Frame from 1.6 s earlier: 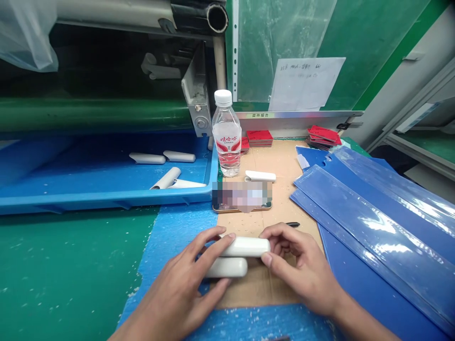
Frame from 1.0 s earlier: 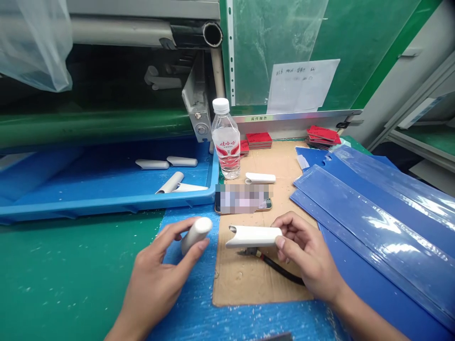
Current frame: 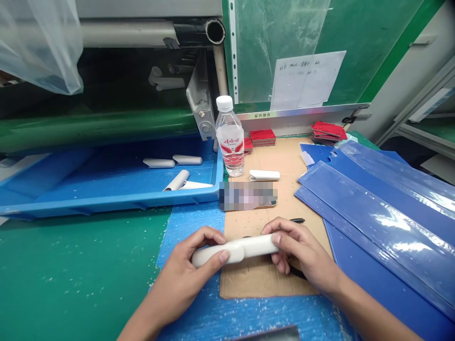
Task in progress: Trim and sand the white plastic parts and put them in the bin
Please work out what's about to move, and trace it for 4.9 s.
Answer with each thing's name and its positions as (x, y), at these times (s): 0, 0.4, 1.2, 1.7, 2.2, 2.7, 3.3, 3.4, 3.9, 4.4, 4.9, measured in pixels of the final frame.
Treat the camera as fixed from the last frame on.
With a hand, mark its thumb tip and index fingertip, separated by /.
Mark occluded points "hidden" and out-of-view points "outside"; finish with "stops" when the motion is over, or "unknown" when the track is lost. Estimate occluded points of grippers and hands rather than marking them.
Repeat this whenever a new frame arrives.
white plastic shell part: (218, 254) (222, 260) (219, 262) (215, 257) (213, 255) (210, 247) (209, 241) (210, 241) (211, 249) (217, 256) (219, 266)
left hand: (226, 250)/(223, 247) (236, 269)/(238, 253) (234, 269)/(238, 251) (229, 262)/(232, 245) (228, 261)/(229, 241) (221, 251)/(224, 231) (212, 240)/(218, 222) (212, 240)/(219, 222) (224, 252)/(224, 231) (230, 264)/(232, 243) (232, 270)/(236, 243)

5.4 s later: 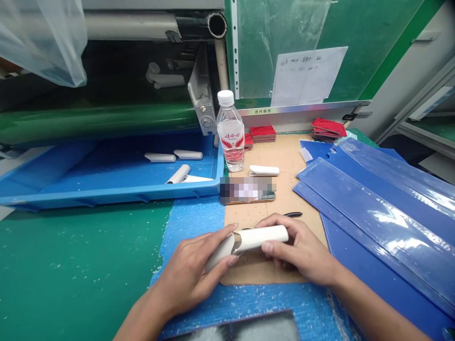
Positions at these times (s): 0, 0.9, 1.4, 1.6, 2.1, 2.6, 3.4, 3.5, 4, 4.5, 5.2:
white plastic shell part: (220, 253) (222, 252) (219, 248) (217, 246) (219, 255) (199, 230) (185, 237) stops
white plastic shell part: (261, 238) (263, 240) (259, 243) (258, 248) (259, 254) (287, 218) (293, 219) (285, 227) (275, 238) (280, 234) (281, 232)
left hand: (231, 257)/(237, 228) (233, 257)/(241, 231) (230, 251)/(237, 228) (229, 249)/(236, 228) (238, 265)/(240, 234) (208, 225)/(213, 212) (186, 212)/(197, 211) (185, 212)/(196, 211) (190, 211)/(201, 213) (196, 216)/(201, 211) (201, 220)/(204, 211)
right hand: (262, 245)/(259, 234) (264, 233)/(267, 238) (257, 250)/(261, 246) (255, 263)/(259, 253) (255, 270)/(249, 256) (275, 234)/(280, 221) (272, 231)/(285, 234) (271, 235)/(282, 239) (269, 245)/(272, 247) (268, 242)/(278, 248) (267, 242)/(275, 246)

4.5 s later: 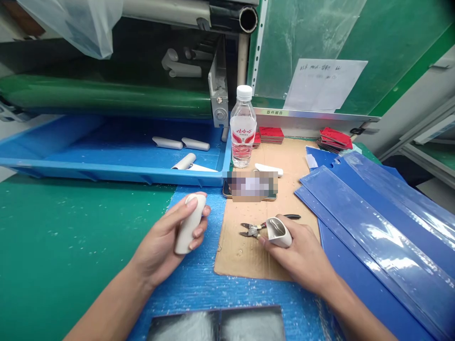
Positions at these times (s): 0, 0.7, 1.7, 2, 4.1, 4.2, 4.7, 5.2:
white plastic shell part: (190, 224) (186, 224) (186, 223) (186, 223) (192, 338) (190, 338) (188, 337) outside
white plastic shell part: (279, 232) (279, 230) (277, 231) (277, 232) (254, 338) (253, 340) outside (294, 331)
left hand: (201, 203)/(205, 199) (205, 208)/(208, 199) (204, 206)/(207, 200) (205, 207)/(207, 200) (197, 338)/(181, 329) (195, 337)/(178, 327) (192, 329)/(176, 323) (169, 330)/(167, 303)
right hand: (266, 238)/(275, 245) (265, 238)/(272, 243) (264, 241)/(270, 244) (266, 241)/(272, 245) (265, 340)/(276, 333) outside/(276, 335) outside (279, 331)/(284, 318)

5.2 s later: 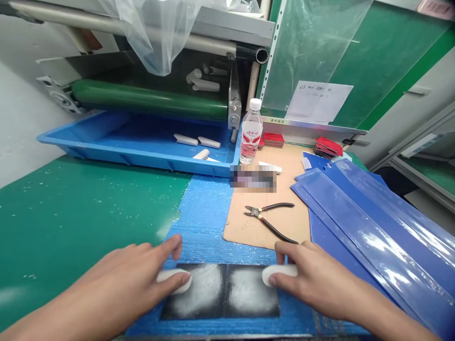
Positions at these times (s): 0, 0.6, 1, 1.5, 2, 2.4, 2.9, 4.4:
white plastic shell part: (171, 279) (182, 289) (191, 281) (177, 297) (182, 298) (188, 299) (189, 296) (162, 288)
white plastic shell part: (282, 275) (274, 291) (261, 285) (274, 290) (271, 264) (259, 279) (258, 276) (273, 274)
left hand: (191, 266)/(186, 254) (182, 291)/(206, 287) (175, 294)/(204, 284) (180, 294)/(204, 292) unknown
right hand: (270, 274)/(274, 268) (277, 297)/(263, 305) (278, 295)/(260, 302) (278, 295)/(257, 301) (266, 275)/(258, 266) (249, 259)/(248, 284) (254, 275)/(248, 277) (267, 265)/(264, 272)

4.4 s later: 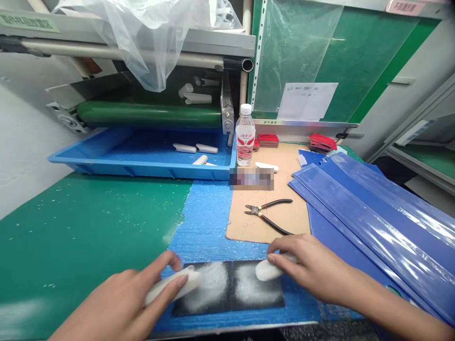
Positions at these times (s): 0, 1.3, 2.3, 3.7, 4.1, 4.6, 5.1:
white plastic shell part: (173, 286) (190, 286) (207, 233) (224, 207) stops
white plastic shell part: (275, 267) (281, 278) (264, 245) (263, 206) stops
left hand: (192, 274)/(188, 272) (207, 269)/(195, 271) (215, 229)/(201, 237) (226, 194)/(232, 207) (229, 195)/(234, 207) stops
right hand: (269, 259)/(267, 266) (266, 275)/(269, 275) (258, 240)/(265, 245) (260, 196)/(263, 217) (261, 196)/(264, 218) (259, 197)/(265, 218) (257, 199)/(264, 217)

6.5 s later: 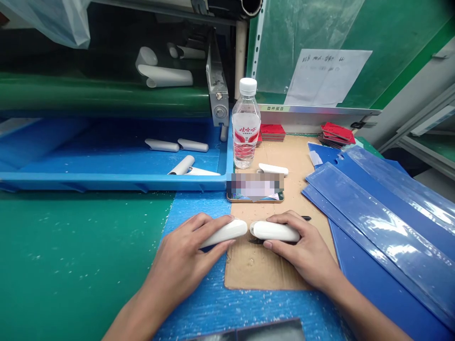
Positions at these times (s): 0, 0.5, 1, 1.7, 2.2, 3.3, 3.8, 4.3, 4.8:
white plastic shell part: (224, 233) (226, 236) (224, 237) (226, 245) (228, 256) (227, 254) (227, 261) (230, 261) (232, 261)
white plastic shell part: (274, 231) (275, 232) (275, 234) (277, 237) (269, 250) (272, 248) (267, 255) stops
left hand: (231, 242)/(234, 218) (234, 248)/(238, 221) (235, 246)/(238, 225) (243, 253)/(244, 243) (245, 264)/(248, 245) (232, 238)/(239, 252) (241, 244)/(240, 248) (250, 252)/(249, 258) (254, 257)/(254, 256)
right hand: (264, 240)/(265, 225) (265, 240)/(265, 227) (266, 242)/(264, 230) (269, 246)/(266, 231) (265, 260)/(258, 240) (265, 262)/(261, 240) (262, 268)/(256, 245) (260, 270)/(253, 249) (260, 273)/(252, 250)

